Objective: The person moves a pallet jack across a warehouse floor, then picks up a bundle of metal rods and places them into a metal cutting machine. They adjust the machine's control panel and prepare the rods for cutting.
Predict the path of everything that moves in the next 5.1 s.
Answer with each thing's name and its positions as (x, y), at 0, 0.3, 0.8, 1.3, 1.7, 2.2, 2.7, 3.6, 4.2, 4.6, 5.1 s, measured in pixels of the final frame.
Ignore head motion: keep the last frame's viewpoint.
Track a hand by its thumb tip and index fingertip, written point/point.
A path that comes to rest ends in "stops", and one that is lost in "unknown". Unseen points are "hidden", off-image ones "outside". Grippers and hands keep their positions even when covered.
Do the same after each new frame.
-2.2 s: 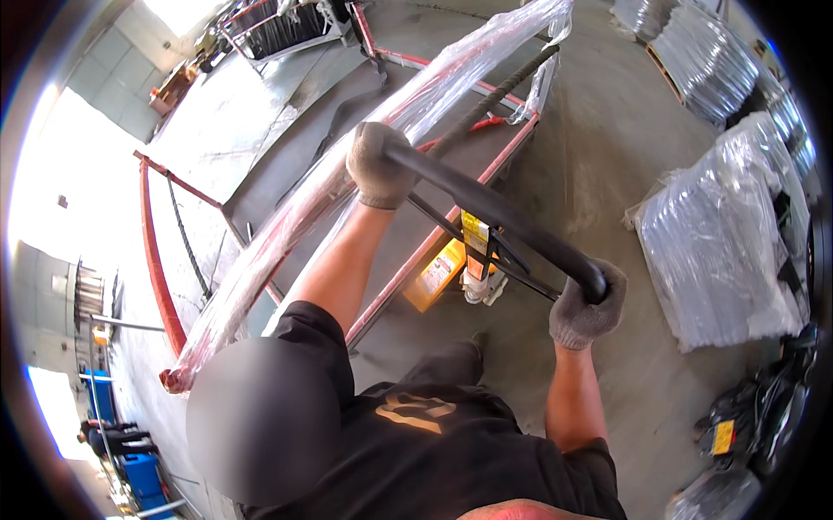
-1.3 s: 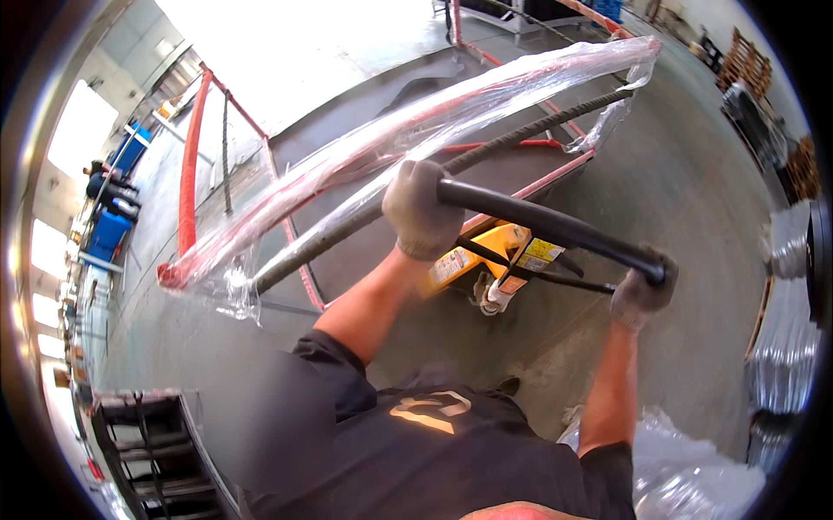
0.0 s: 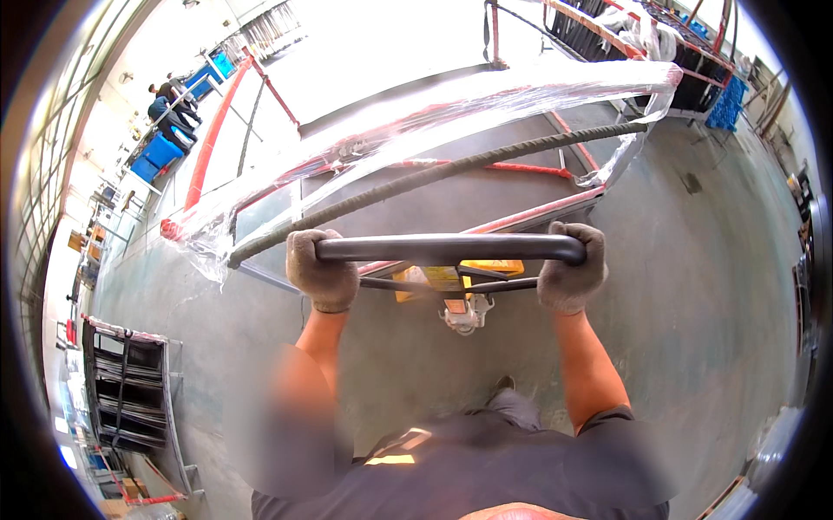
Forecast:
yellow pallet jack: (453, 277) (458, 261) (424, 213) (415, 164) (393, 136) (383, 108) (399, 82) (426, 47) (442, 40) stops
red metal rack with plastic wrap: (416, 169) (419, 174) (376, 134) (385, 94) (381, 71) (382, 50) (389, 38) (394, 19) (403, 18) stops
left hand: (330, 229)/(328, 240) (343, 226)/(342, 235) (347, 172)/(346, 172) (323, 159)/(324, 155) (293, 128)/(294, 127) (297, 95)/(296, 97) (311, 72)/(309, 73) (384, 28)/(380, 26) (391, 21)/(391, 22) (393, 22)/(394, 23) (381, 38)/(382, 38)
right hand: (555, 223)/(567, 229) (549, 198)/(560, 199) (539, 140)/(547, 141) (486, 95)/(483, 87) (438, 72)/(443, 67) (419, 64)/(423, 61) (394, 70)/(399, 64) (471, 35)/(474, 31) (473, 21)/(475, 18) (475, 18)/(477, 14) (450, 14)/(451, 13)

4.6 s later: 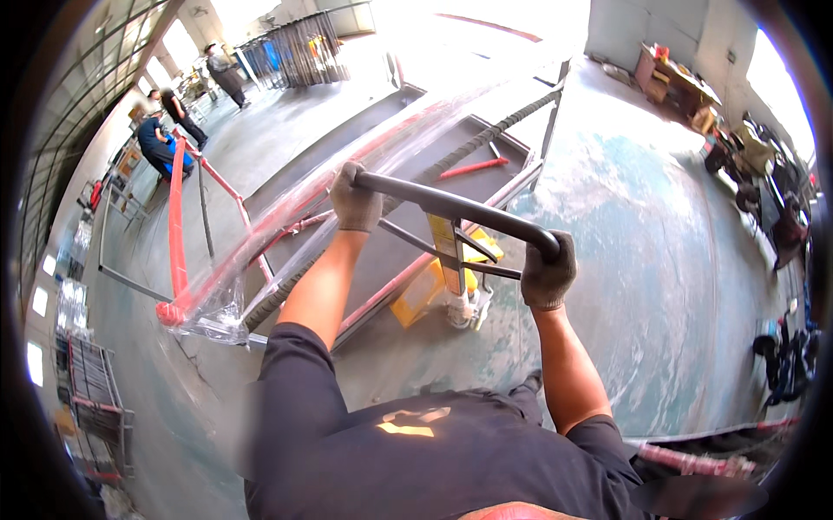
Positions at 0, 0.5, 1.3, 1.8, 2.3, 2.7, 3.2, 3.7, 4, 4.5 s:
yellow pallet jack: (445, 276) (461, 248) (466, 214) (495, 216) (487, 222) (502, 216) (527, 202) (540, 208) (546, 212) (552, 205)
red metal rack with plastic wrap: (377, 185) (370, 174) (369, 181) (406, 164) (417, 155) (427, 157) (441, 147) (454, 161) (460, 165) (451, 172)
left hand: (366, 173)/(365, 180) (334, 209)/(332, 213) (317, 294)/(314, 301) (521, 362)/(526, 363) (591, 296)/(592, 294) (610, 248)/(608, 250) (622, 255)/(621, 253) (626, 252)/(627, 249) (627, 261)/(626, 258) (657, 246)/(649, 250)
right hand: (532, 242)/(541, 236) (496, 173)/(503, 168) (482, 221)/(482, 213) (573, 227)/(568, 219) (575, 213)/(567, 214) (568, 177)/(562, 179) (592, 175)/(569, 200) (600, 175)/(590, 193) (605, 184)/(596, 197) (595, 168)/(589, 159)

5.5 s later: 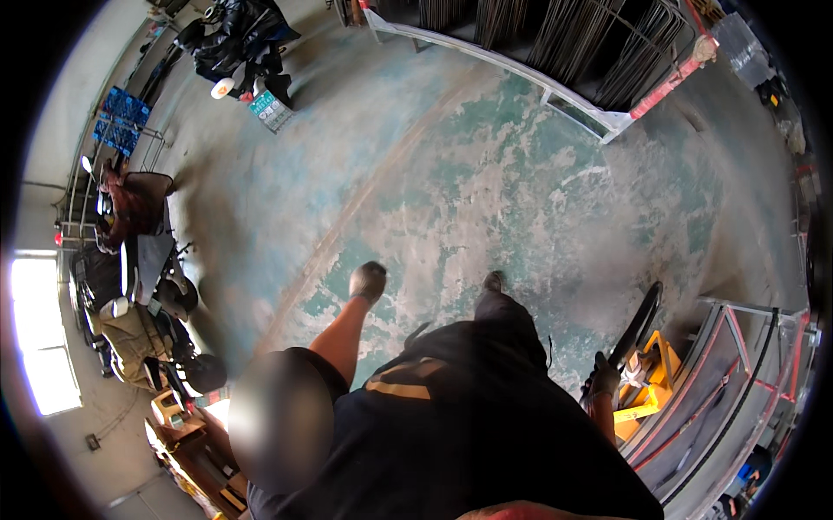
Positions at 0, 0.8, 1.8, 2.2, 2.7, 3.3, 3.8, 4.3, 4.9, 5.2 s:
yellow pallet jack: (647, 383) (628, 324) (558, 167) (458, 175) (383, 203) (219, 176) (182, 160) (161, 139) (145, 103) (147, 96)
left hand: (383, 273)/(384, 272) (358, 205)/(363, 207) (320, 248)/(325, 250) (283, 245)/(286, 244) (239, 286)/(242, 283) (196, 242)/(198, 239) (190, 205)/(193, 203) (196, 147)/(200, 145) (195, 120)/(198, 119) (192, 101)/(195, 100)
right hand: (600, 352)/(599, 366) (573, 262)/(574, 273) (515, 214)/(518, 210) (406, 198)/(410, 204) (324, 281)/(329, 286) (217, 180)/(221, 189) (184, 136)/(191, 143) (164, 111)/(171, 116) (147, 91)/(151, 94) (151, 78)/(154, 82)

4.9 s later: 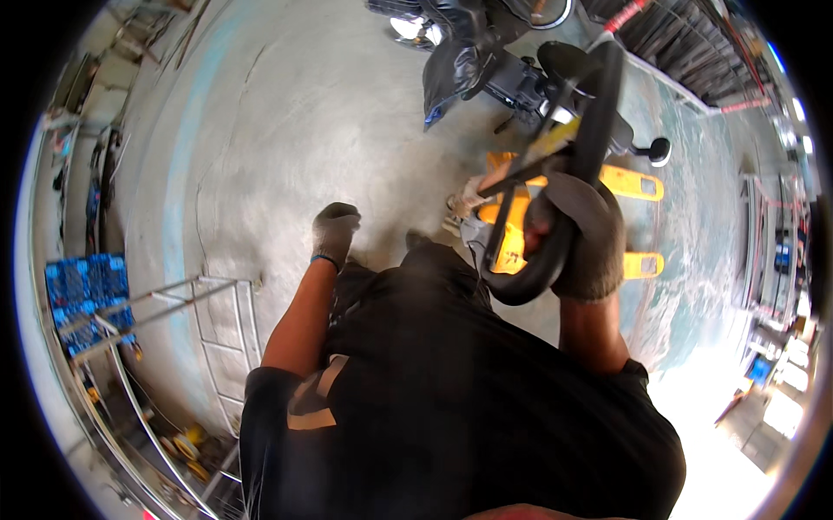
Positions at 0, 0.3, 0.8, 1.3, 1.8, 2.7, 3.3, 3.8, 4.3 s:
yellow pallet jack: (518, 221) (465, 198) (397, 173) (384, 157) (371, 163) (337, 173) (316, 168) (285, 163) (227, 159)
left hand: (354, 221)/(356, 216) (337, 188)/(341, 183) (217, 78)/(245, 88) (186, 85)/(210, 86) (203, 87)/(219, 82) (269, 33)/(259, 35) (201, 164)/(206, 152) (190, 156)/(193, 141) (183, 126)/(182, 114)
right hand: (548, 179)/(532, 185) (353, 134)/(355, 149) (225, 95)/(225, 107) (185, 120)/(198, 115) (191, 160)/(209, 130) (269, 204)/(265, 180) (220, 252)/(234, 255) (198, 242)/(209, 245) (172, 230)/(184, 233)

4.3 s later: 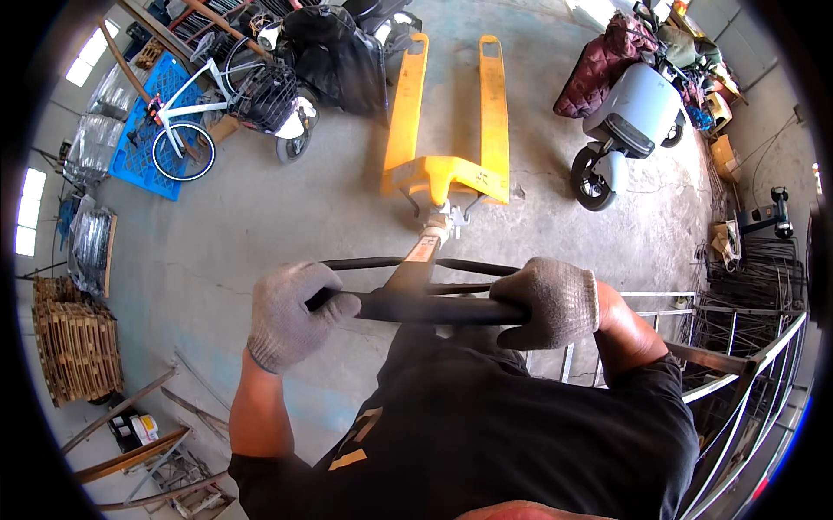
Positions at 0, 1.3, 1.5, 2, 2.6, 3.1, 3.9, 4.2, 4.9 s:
yellow pallet jack: (442, 175) (386, 292) (380, 316) (390, 343) (390, 392) (379, 425) (360, 361) (378, 205) (378, 205)
left hand: (353, 295)/(334, 295) (233, 317)/(234, 322) (216, 318)/(219, 327) (177, 315)/(186, 323) (210, 393)/(214, 395) (266, 489)/(257, 487) outside (332, 478)/(330, 478) (380, 280)/(380, 287)
right hand: (504, 342)/(512, 319) (308, 414)/(308, 372) (301, 438)/(292, 381) (261, 396)/(244, 371) (263, 434)/(260, 418) (308, 503)/(296, 485) (415, 233)/(415, 214) (547, 218)/(558, 212) (504, 134)/(508, 130)

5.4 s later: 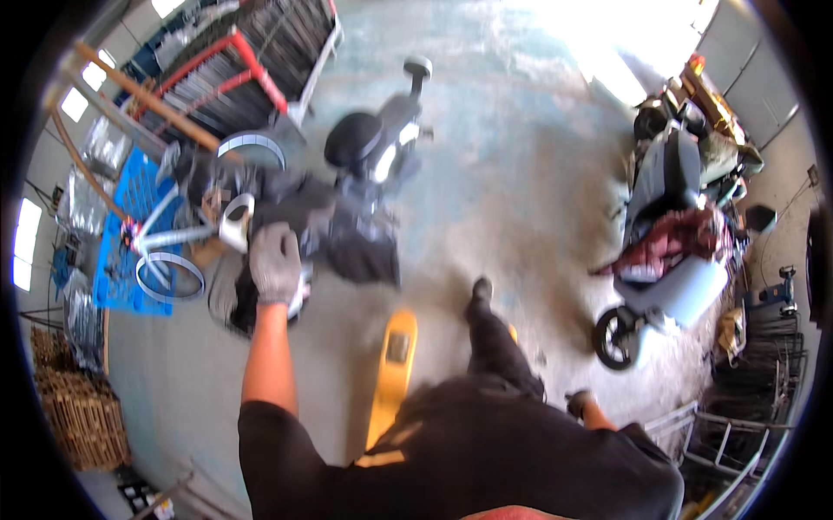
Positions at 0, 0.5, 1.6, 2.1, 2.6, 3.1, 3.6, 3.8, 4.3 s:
left hand: (288, 235)/(284, 231) (350, 263)/(349, 264) (454, 115)/(444, 123) (482, 41)/(480, 45) (483, 51)/(482, 57) (490, 24)/(488, 27) (508, 11)/(507, 14) (502, 14)/(501, 18) outside
right hand: (558, 407)/(563, 398) (525, 195)/(524, 197) outside outside outside outside outside outside (546, 5)/(548, 8)

